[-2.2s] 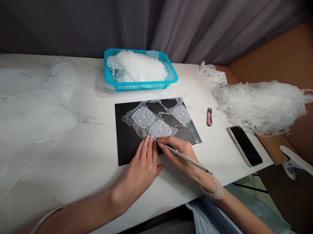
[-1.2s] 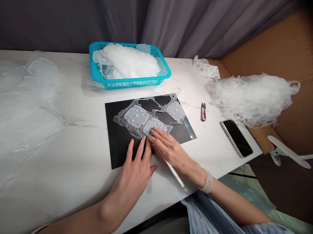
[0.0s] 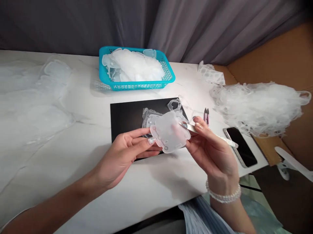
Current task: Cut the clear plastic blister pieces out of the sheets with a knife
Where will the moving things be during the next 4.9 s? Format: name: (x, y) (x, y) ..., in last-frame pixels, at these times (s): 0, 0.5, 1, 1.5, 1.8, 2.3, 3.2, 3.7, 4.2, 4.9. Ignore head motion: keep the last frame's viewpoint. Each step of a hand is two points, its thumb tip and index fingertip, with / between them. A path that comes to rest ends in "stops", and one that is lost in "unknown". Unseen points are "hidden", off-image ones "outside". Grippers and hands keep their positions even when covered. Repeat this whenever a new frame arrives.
white craft knife: (211, 135) (222, 165) (234, 154) (230, 160) (240, 168) (235, 161) (183, 114) (169, 127) (167, 131) (165, 141)
partly cut clear blister sheet: (162, 117) (162, 117) (162, 117) (162, 117) (162, 117) (162, 117) (160, 120) (156, 114) stops
clear plastic blister piece: (169, 131) (154, 140) (157, 142) (172, 131) (155, 141) hidden hidden hidden hidden hidden
left hand: (155, 135)/(160, 131) (136, 123)/(162, 128) (132, 123)/(161, 129) (132, 125)/(154, 125) (143, 133)/(160, 130) (135, 75)/(131, 52) (152, 137)/(147, 121) (151, 138)/(145, 125) (151, 139)/(145, 125) (148, 141)/(149, 129)
right hand: (193, 124)/(189, 120) (201, 138)/(175, 136) (197, 128)/(202, 140) (181, 135)/(204, 148) (215, 130)/(200, 142) (206, 130)/(199, 127) (160, 108)/(158, 107) (147, 123)/(144, 123) (149, 124)/(145, 125) (148, 129)/(139, 124)

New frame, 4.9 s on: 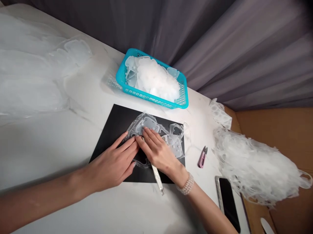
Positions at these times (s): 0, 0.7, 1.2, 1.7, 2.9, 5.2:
white craft knife: (155, 170) (259, 169) (247, 180) (285, 187) (282, 189) (243, 206)
partly cut clear blister sheet: (157, 136) (159, 143) (167, 148) (167, 148) (167, 148) hidden
clear plastic blister piece: (148, 125) (206, 132) (174, 143) (149, 146) (136, 146) hidden
left hand: (137, 161)/(142, 147) (142, 151)/(151, 143) (156, 149)/(161, 138) (138, 124)/(162, 136) (142, 130)/(152, 125) unknown
right hand: (142, 147)/(135, 138) (235, 141)/(234, 134) (214, 146)/(210, 140) outside/(232, 156) (259, 141)/(243, 163) (240, 171)/(219, 151)

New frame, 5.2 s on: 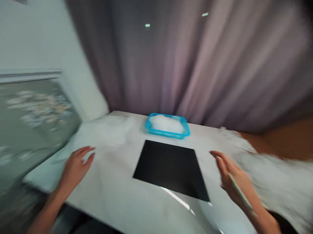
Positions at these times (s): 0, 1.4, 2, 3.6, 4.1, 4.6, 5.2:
white craft knife: (240, 192) (172, 177) (139, 149) (156, 175) (174, 191) (190, 181) (193, 194)
full clear blister sheet: hidden (104, 138) (105, 143) (115, 206) (114, 206) (134, 198) (151, 216)
right hand: (215, 158)/(209, 154) (154, 155)/(158, 155) (135, 141)/(135, 141) (140, 168)/(155, 173) (144, 179)/(164, 175) (162, 148)/(177, 160) (173, 157)/(184, 165)

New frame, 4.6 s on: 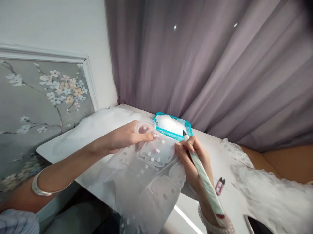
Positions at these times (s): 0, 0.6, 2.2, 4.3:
white craft knife: (202, 174) (203, 186) (205, 159) (151, 142)
full clear blister sheet: (149, 179) (164, 196) (159, 176) (167, 166)
clear plastic blister piece: hidden hidden (198, 167) (190, 164)
right hand: (178, 143)/(192, 156) (186, 153)/(198, 160) (205, 153)/(207, 155) (145, 137)/(152, 138)

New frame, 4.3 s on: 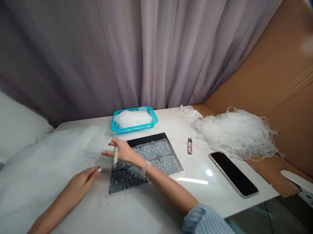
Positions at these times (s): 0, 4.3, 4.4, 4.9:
white craft knife: (115, 153) (184, 143) (181, 142) (170, 145)
left hand: (101, 168)/(103, 166) (176, 200)/(177, 196) (172, 192)/(171, 184) (154, 159)/(154, 150)
right hand: (105, 153)/(115, 149) (172, 135)/(173, 137) (168, 135)/(169, 137) (155, 142)/(156, 144)

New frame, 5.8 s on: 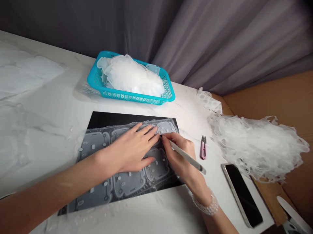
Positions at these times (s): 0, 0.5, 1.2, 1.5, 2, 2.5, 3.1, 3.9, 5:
white craft knife: (183, 153) (156, 161) (258, 155) (276, 179) (209, 154) (213, 145) (226, 157) (228, 152) (183, 189)
clear plastic blister piece: (166, 128) (166, 128) (206, 131) (187, 129) (160, 142) (154, 124) (164, 132) hidden hidden
left hand: (156, 156)/(159, 134) (151, 156)/(158, 136) (150, 155)/(159, 136) (183, 118)/(179, 135) (181, 143)/(177, 142) (170, 114)/(169, 113) (171, 122)/(178, 123) unknown
right hand: (165, 137)/(162, 141) (159, 140)/(155, 129) (233, 132)/(231, 126) (228, 142)/(216, 120) (182, 137)/(200, 145) (199, 129)/(208, 138) (194, 139)/(209, 145) (216, 130)/(205, 128) (174, 162)/(170, 166)

